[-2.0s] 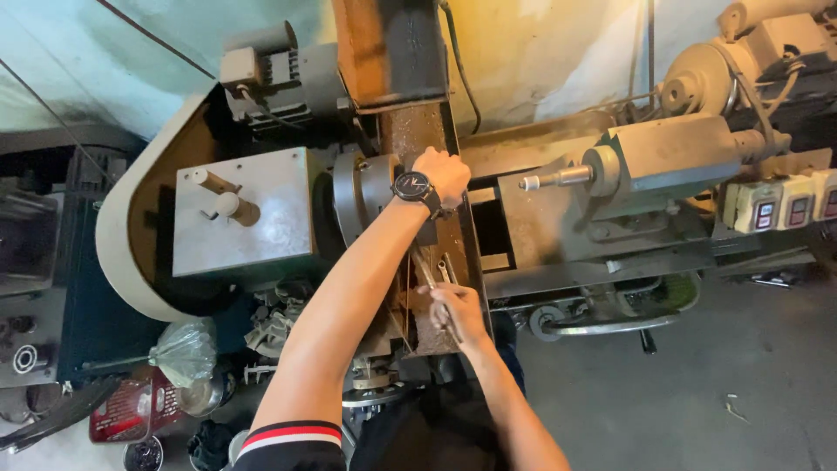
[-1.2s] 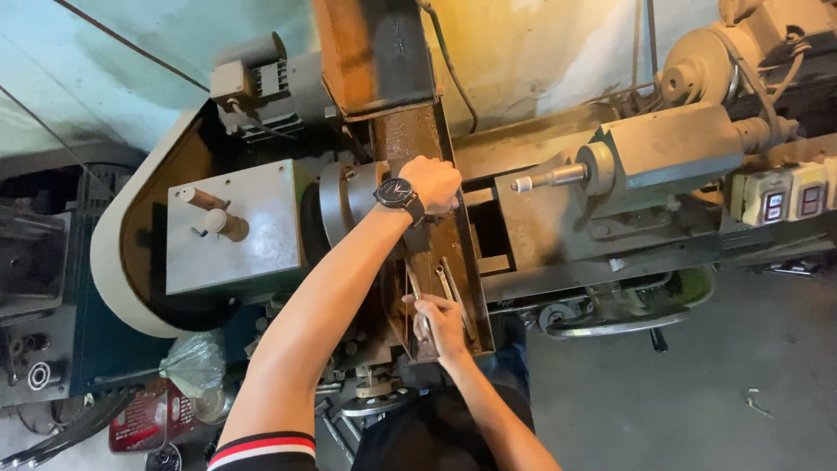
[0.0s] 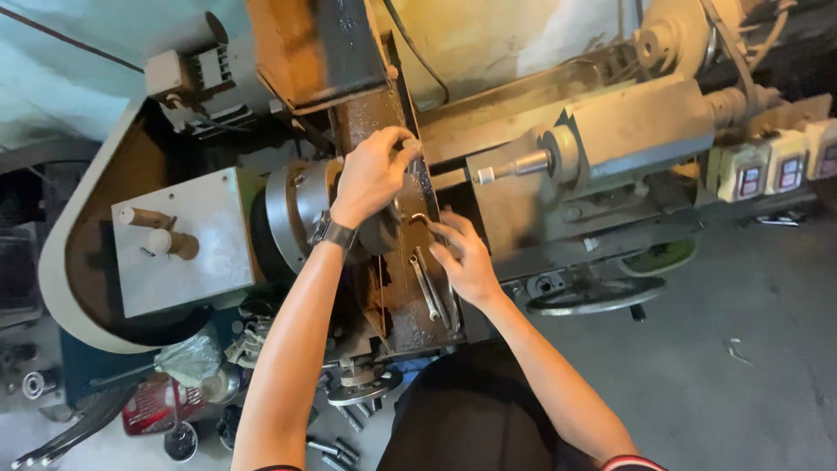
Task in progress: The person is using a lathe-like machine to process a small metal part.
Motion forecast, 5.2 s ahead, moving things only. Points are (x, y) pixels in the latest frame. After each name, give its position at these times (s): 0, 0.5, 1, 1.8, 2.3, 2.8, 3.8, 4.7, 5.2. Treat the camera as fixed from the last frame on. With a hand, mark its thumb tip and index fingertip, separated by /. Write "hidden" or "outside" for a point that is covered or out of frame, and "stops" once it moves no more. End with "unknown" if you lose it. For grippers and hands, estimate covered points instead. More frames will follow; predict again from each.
shiny steel cylinder plug: (409, 147) (378, 125) (352, 283) (199, 250) stops
sandpaper strip: hidden hidden hidden hidden hidden hidden (646, 185) (688, 279) (597, 293)
crumpled gray rag: (250, 335) (250, 335) (250, 335) (277, 338) (245, 341) (250, 345) (262, 354) stops
left hand: (415, 149)/(410, 140) (373, 135)/(366, 128) (360, 299)/(347, 280) (190, 276)/(159, 262) (263, 341)/(253, 342) (407, 347)/(405, 325) (678, 325)/(676, 306) (680, 286)/(683, 276) (594, 332)/(592, 324)
right hand: (434, 248)/(431, 229) (411, 211)/(404, 204) (389, 282)/(381, 251) (296, 331)/(280, 304) (287, 322)/(280, 316) (578, 306)/(589, 288) (657, 197)/(661, 184) (713, 305)/(691, 295) (603, 296)/(592, 290)

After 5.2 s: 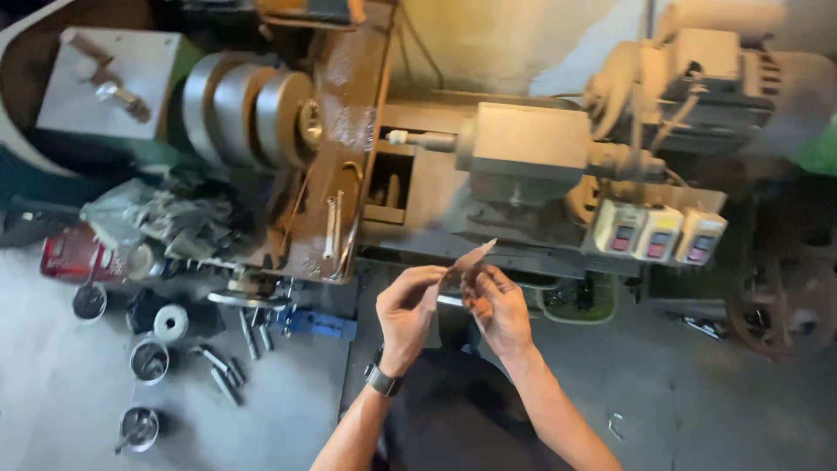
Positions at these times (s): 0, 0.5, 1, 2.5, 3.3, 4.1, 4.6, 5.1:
sandpaper strip: (466, 263) (404, 258) (349, 219) (369, 172) (356, 159) (348, 157) stops
left hand: (440, 285)/(441, 277) (377, 297)/(380, 280) (311, 279)/(313, 267) (196, 104)/(154, 74) (189, 96)/(152, 76) (185, 95)/(150, 77) (198, 104)/(156, 79) (188, 100)/(162, 80)
right hand: (479, 276)/(472, 269) (408, 242)/(404, 241) (348, 220)/(349, 209) (375, 168)/(364, 165) (358, 171)/(341, 145) (355, 160)/(340, 149) (356, 166)/(340, 149) (351, 165)/(333, 151)

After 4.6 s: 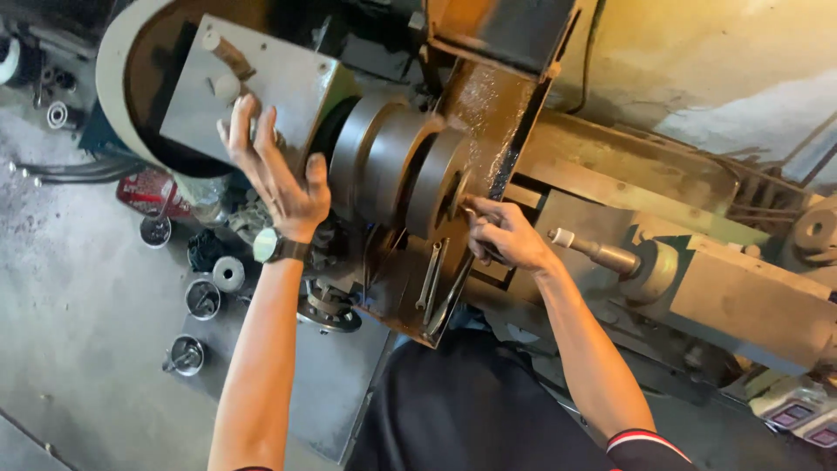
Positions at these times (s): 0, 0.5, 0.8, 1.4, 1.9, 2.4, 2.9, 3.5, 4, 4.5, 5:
left hand: (315, 152)/(268, 107) (305, 146)/(274, 108) (306, 143)/(276, 107) (308, 142)/(278, 109) (309, 142)/(279, 109) (309, 142)/(280, 112) (310, 142)/(283, 112) stops

